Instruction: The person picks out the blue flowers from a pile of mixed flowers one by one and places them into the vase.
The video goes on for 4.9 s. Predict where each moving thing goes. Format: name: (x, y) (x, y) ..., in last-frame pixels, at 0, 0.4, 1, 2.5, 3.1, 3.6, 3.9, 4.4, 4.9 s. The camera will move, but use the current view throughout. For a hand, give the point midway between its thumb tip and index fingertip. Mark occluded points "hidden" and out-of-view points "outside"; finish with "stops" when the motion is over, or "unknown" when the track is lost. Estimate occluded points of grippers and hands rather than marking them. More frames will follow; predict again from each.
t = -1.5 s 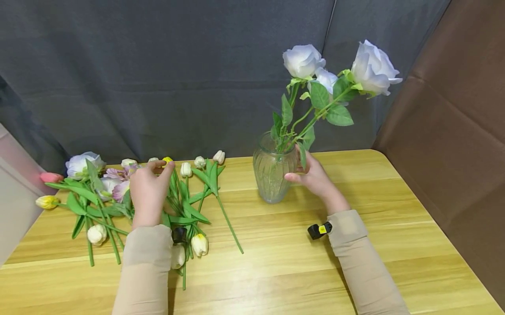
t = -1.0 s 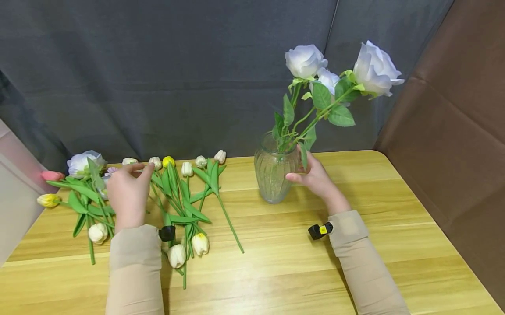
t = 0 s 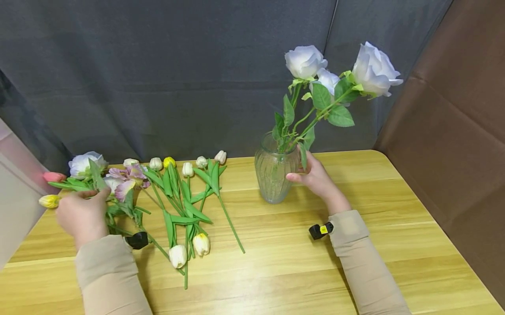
pale blue rose with long leafy stem: (98, 180) (98, 180) (98, 180) (100, 179) (94, 179) (92, 173) (88, 173) (87, 158) (90, 145)
left hand: (93, 190) (96, 202) (97, 206) (95, 207) (107, 205) (109, 203) (111, 198) (115, 187) (115, 176)

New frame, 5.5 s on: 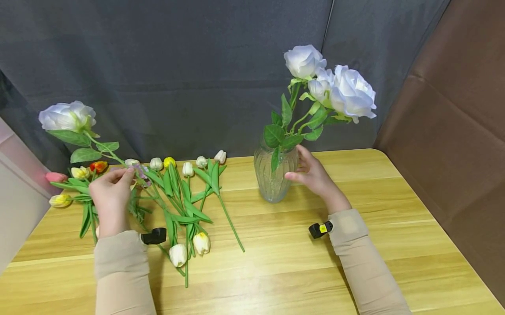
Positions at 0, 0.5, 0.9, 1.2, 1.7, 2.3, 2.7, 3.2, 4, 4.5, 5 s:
pale blue rose with long leafy stem: (92, 140) (91, 140) (104, 137) (107, 137) (124, 132) (141, 129) (147, 127) (154, 126) (167, 131) (181, 135) (196, 139)
left hand: (124, 169) (129, 164) (140, 162) (147, 160) (161, 159) (172, 158) (178, 158) (181, 155) (198, 162) (212, 168) (221, 171)
right hand: (280, 158) (280, 158) (281, 158) (280, 158) (280, 157) (280, 158) (284, 157) (290, 155) (256, 174) (237, 188) (234, 192)

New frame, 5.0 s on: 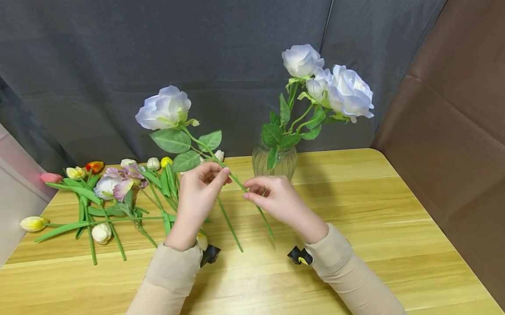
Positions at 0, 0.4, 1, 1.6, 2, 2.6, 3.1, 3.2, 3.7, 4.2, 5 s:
pale blue rose with long leafy stem: (193, 139) (196, 141) (219, 125) (255, 105) (282, 101) (322, 83) (359, 75) (365, 76) (379, 76) (388, 77) (377, 84)
left hand: (219, 171) (221, 173) (220, 168) (228, 174) (242, 177) (246, 176) stops
right hand: (233, 192) (234, 191) (242, 183) (255, 171) (262, 165) (277, 148) (290, 133) (292, 130) (305, 116) (310, 108) (295, 118)

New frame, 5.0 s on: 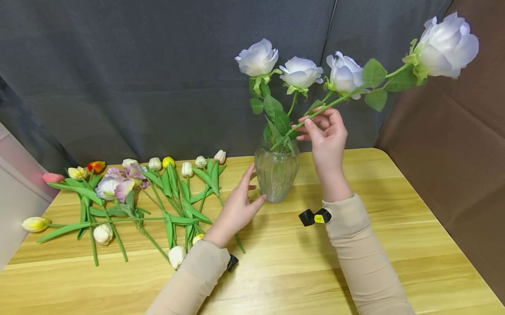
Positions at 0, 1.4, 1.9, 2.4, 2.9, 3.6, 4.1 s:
pale blue rose with long leafy stem: (381, 80) (353, 89) (346, 89) (350, 95) (345, 92) (332, 92) (329, 105)
right hand: (297, 116) (284, 132) (278, 135) (280, 132) (283, 132) (278, 134) (278, 140)

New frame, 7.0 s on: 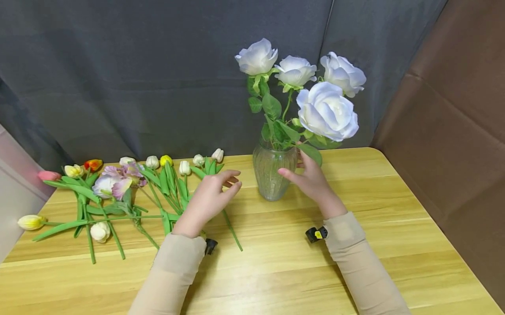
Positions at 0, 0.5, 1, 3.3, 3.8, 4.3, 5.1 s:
pale lavender-white flower with gray-green leaves: (116, 201) (116, 201) (116, 201) (116, 201) (117, 198) (118, 194) (120, 175)
left hand: (231, 177) (204, 171) (166, 179) (136, 223) unknown

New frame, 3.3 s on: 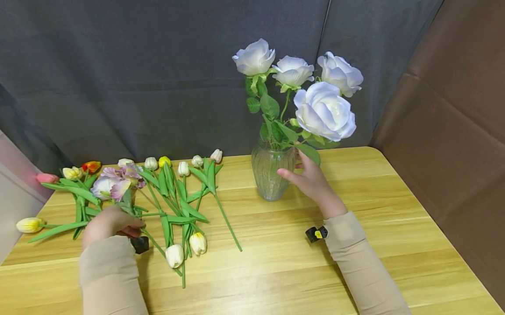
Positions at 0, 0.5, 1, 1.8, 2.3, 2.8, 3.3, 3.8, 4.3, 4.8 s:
pale lavender-white flower with gray-green leaves: (116, 200) (116, 198) (116, 196) (118, 176) (121, 168) (130, 160) (141, 152) (152, 141) (166, 140) (177, 136)

